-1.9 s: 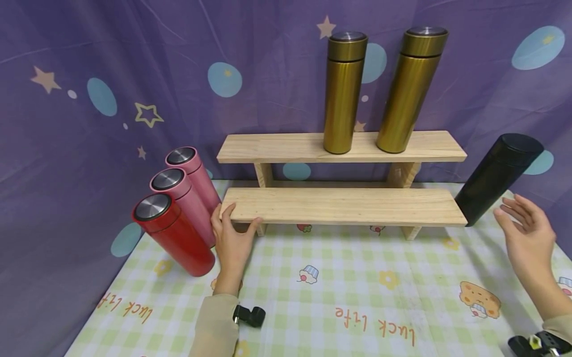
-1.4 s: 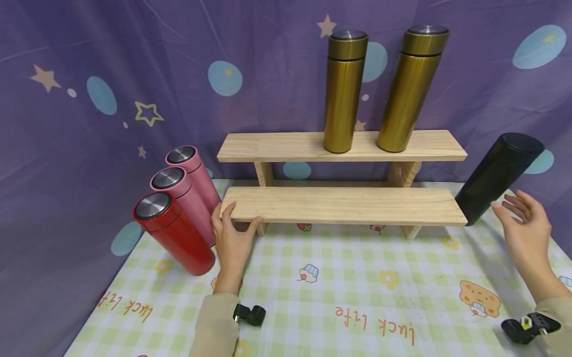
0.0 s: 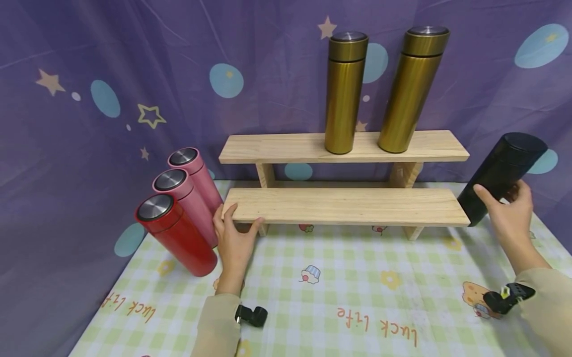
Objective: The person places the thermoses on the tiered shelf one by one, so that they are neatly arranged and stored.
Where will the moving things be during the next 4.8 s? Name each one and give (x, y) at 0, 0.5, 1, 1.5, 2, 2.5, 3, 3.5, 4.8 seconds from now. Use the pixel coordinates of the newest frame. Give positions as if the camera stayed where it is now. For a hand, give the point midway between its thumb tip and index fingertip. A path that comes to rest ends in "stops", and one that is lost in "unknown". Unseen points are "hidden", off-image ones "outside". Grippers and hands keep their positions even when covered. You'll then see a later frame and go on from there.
black thermos: (499, 177) (499, 176) (500, 176) (500, 176) (511, 175) (521, 173) (527, 167) (517, 165) (468, 162)
right hand: (489, 181) (488, 180) (488, 180) (488, 180) (501, 179) (516, 178) (520, 172) (512, 169) (452, 171)

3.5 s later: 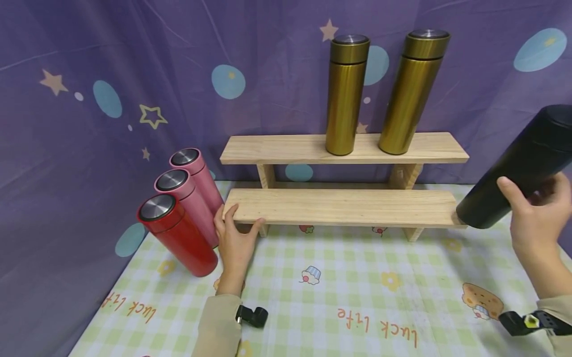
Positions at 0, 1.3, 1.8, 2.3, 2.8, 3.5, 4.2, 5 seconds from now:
black thermos: (517, 167) (468, 164) (446, 158) (417, 151) (388, 152) (347, 150) (314, 146) (305, 116)
right hand: (511, 171) (452, 172) (430, 167) (402, 160) (375, 159) (336, 155) (306, 151) (297, 122)

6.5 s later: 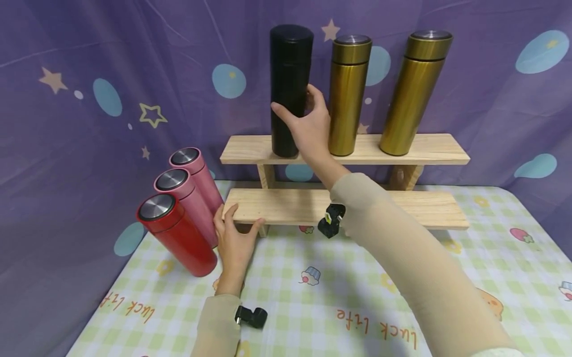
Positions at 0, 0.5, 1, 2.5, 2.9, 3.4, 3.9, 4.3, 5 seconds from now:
right hand: (281, 93) (281, 90) (281, 93) (286, 101) (294, 113) (330, 153) (362, 177) (386, 190) (422, 193)

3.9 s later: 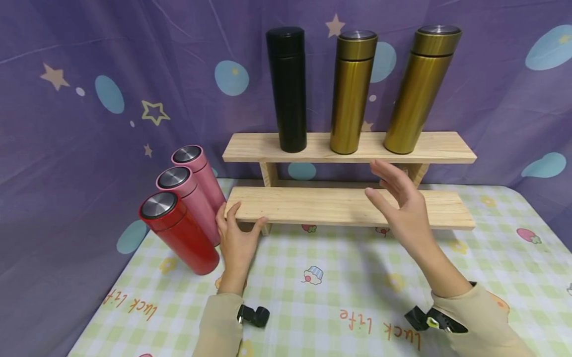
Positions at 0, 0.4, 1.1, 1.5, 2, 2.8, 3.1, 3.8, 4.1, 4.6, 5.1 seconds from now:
right hand: (366, 176) (391, 189) (427, 192) (447, 192) (465, 194) (458, 204) (455, 207) (447, 206) stops

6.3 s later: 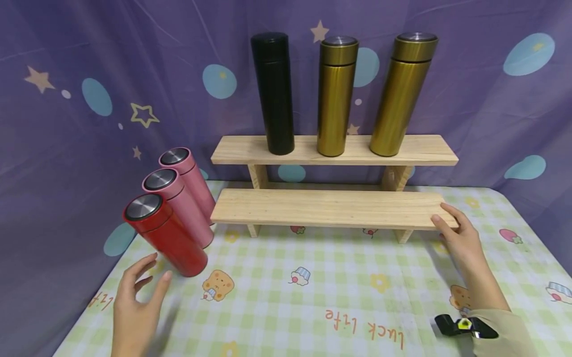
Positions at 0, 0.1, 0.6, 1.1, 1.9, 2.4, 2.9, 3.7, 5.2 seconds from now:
red thermos: (167, 236) (167, 236) (167, 236) (167, 236) (167, 235) (165, 237) (163, 236) (201, 228) (300, 212)
left hand: (156, 264) (154, 262) (156, 245) (161, 239) (165, 236) (164, 238) (165, 240) (203, 232) (294, 218)

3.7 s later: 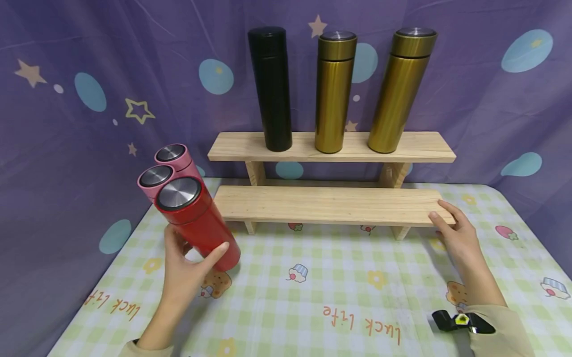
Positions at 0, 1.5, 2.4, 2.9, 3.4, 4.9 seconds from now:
red thermos: (198, 225) (297, 210) (344, 198) (356, 186) (372, 178) (398, 166)
left hand: (200, 230) (292, 215) (333, 204) (348, 193) (364, 184) (389, 168)

